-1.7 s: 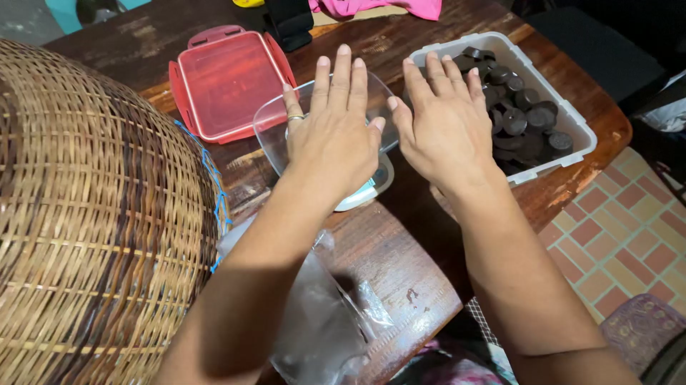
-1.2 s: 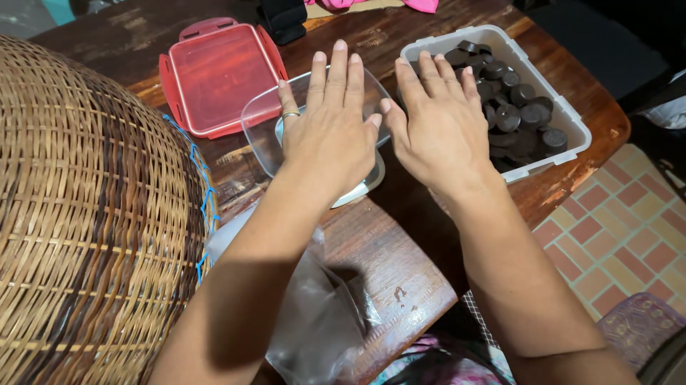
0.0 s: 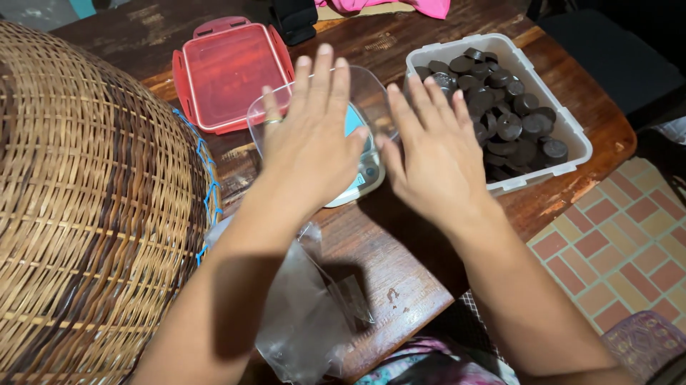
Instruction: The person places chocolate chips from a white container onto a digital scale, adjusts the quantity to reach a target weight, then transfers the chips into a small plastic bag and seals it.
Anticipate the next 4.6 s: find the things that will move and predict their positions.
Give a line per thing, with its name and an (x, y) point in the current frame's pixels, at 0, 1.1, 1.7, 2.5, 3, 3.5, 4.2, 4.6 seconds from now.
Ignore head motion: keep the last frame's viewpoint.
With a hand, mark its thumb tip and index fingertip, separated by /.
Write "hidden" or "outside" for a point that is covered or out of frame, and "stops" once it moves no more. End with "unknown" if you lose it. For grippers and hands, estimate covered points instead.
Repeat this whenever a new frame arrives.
left hand: (363, 132)/(336, 60) (308, 186)/(251, 84) (235, 97)/(217, 96) (245, 81)/(221, 73) (279, 83)/(226, 34) (222, 93)/(229, 93) (227, 99)/(244, 104) (230, 100)/(265, 118)
right hand: (383, 137)/(394, 84) (350, 198)/(349, 194) (365, 188)/(379, 170) (376, 197)/(385, 177) (388, 186)/(391, 167) (386, 196)/(383, 184) (375, 199)/(376, 185) (382, 188)/(380, 171)

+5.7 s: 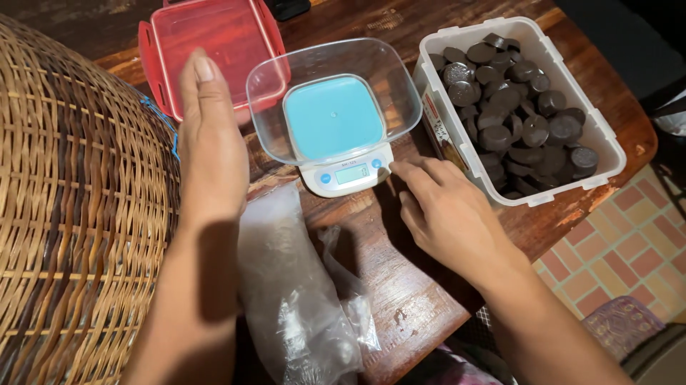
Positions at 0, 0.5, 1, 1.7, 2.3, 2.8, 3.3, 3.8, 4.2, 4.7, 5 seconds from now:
left hand: (200, 69)/(194, 48) (430, 309)/(422, 266) (450, 332)/(461, 260) (437, 290)/(436, 252) (392, 273)/(394, 211) (271, 77)/(217, 33) (195, 78)/(217, 84) (200, 86)/(252, 93) (200, 86)/(251, 99) (207, 96)/(239, 110) (186, 108)/(177, 99)
right hand: (405, 197)/(397, 162) (478, 130)/(495, 72) (479, 145)/(485, 99) (494, 135)/(491, 89) (487, 131)/(486, 86) (481, 125)/(476, 82) (491, 128)/(489, 81) (407, 211)/(398, 186) (395, 211)/(388, 194) (402, 222)/(396, 206) (420, 243)/(415, 220)

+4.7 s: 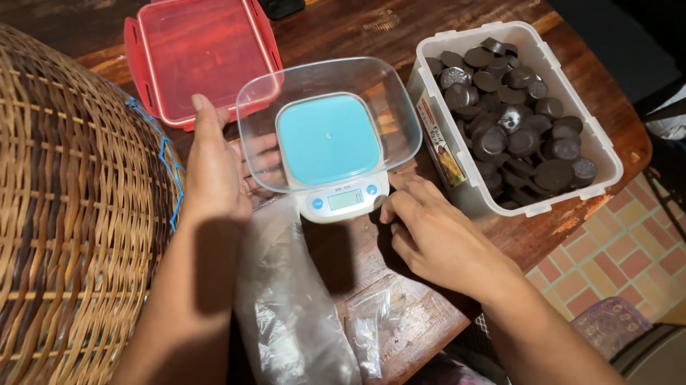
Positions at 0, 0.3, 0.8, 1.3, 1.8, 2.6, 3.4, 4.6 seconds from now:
pack of clear plastic bags: (289, 299) (289, 299) (259, 299) (246, 304) (253, 317) (243, 290) (230, 288) (230, 288)
left hand: (196, 99)/(230, 111) (172, 116)/(163, 101) (340, 315)/(316, 277) (338, 291)/(300, 256) (341, 269)/(300, 250) (376, 312)/(329, 259) (377, 327)/(332, 259) (373, 319)/(328, 266)
right hand: (399, 234)/(393, 218) (417, 257)/(412, 234) (532, 168)/(535, 132) (440, 260)/(424, 233) (406, 243)/(394, 222) (401, 250)/(384, 209) (482, 156)/(490, 94) (532, 135)/(529, 104)

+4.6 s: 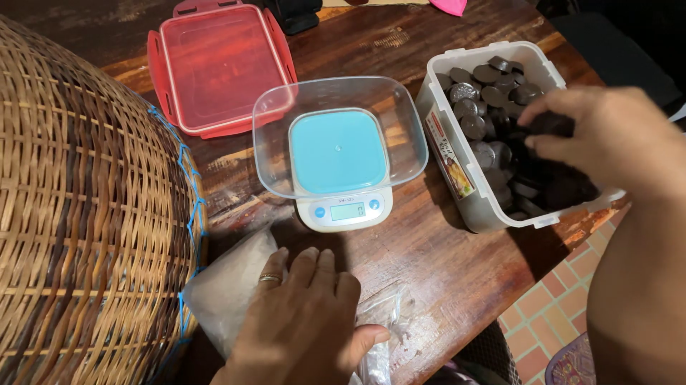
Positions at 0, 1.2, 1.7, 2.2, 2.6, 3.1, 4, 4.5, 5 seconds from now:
handful of dark chocolate discs: (549, 125) (340, 166) (350, 166) stops
handful of dark chocolate discs: hidden hidden hidden hidden (470, 130) (484, 95) (344, 144) stops
left hand: (381, 330)/(336, 277) (383, 324)/(343, 275) (384, 326)/(344, 279) (388, 327)/(345, 278) (386, 328)/(346, 279) (383, 327)/(350, 274) (331, 262)/(301, 259) (256, 203)/(236, 171) (235, 211)/(227, 172)
right hand: (533, 147)/(529, 119) (351, 183)/(324, 145) (458, 150)/(446, 74) (474, 170)/(462, 108) (470, 158)/(459, 115) (473, 122)/(464, 86) (394, 132)/(398, 93) (494, 152)/(486, 132) (505, 160)/(496, 138)

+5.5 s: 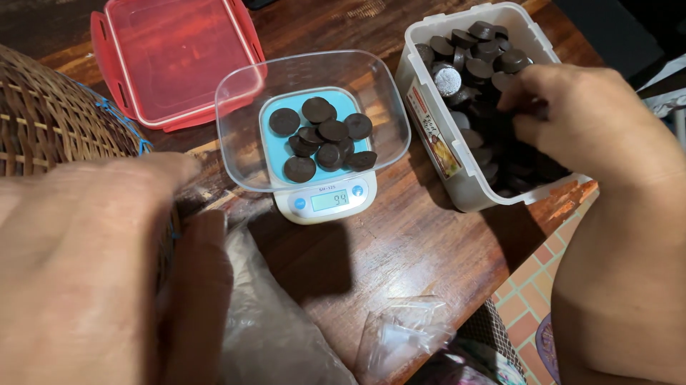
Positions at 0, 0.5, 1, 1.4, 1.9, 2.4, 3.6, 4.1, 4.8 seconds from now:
dark chocolate disc: (527, 109) (407, 106) (363, 127) (354, 124) (357, 131) stops
left hand: (200, 223)/(184, 162) (441, 351)/(417, 335) (450, 368)/(436, 355) (442, 378)/(430, 361) (443, 380)/(433, 360) (438, 384)/(433, 367) outside outside/(412, 376) (228, 181)/(210, 130)
right hand: (521, 124)/(510, 96) (427, 104)/(424, 79) (373, 131)/(357, 110) (361, 122)/(346, 104) (369, 114)/(355, 97) (470, 339)/(447, 318) (465, 339)/(452, 329) (434, 359)/(417, 349) (391, 152)/(380, 126)

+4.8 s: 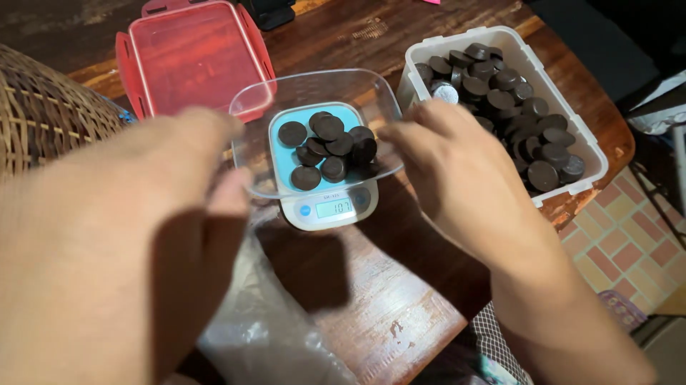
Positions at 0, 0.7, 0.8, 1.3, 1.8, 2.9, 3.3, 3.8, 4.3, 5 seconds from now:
dark chocolate disc: (361, 136) (382, 138) (426, 115) (479, 125) hidden hidden hidden hidden hidden hidden
dark chocolate disc: (329, 127) (329, 127) (329, 127) (329, 127) (329, 127) (334, 127) (390, 121) (483, 82) hidden hidden
left hand: (245, 181)/(230, 136) (248, 147)/(227, 132) (251, 152)/(234, 124) (233, 165)/(219, 152) (220, 160)/(206, 144) (252, 164)/(244, 154) (251, 166)/(261, 145) (305, 211)/(326, 192) (286, 195)/(298, 187) (285, 195)/(297, 186)
right hand: (392, 160)/(382, 136) (391, 155)/(393, 129) (434, 136)/(446, 113) (492, 142)/(506, 112) (390, 144)/(380, 123) (328, 145)/(338, 125) (400, 124)/(390, 106) (489, 88)/(484, 71) (445, 83)/(438, 56) (508, 61)/(516, 46)

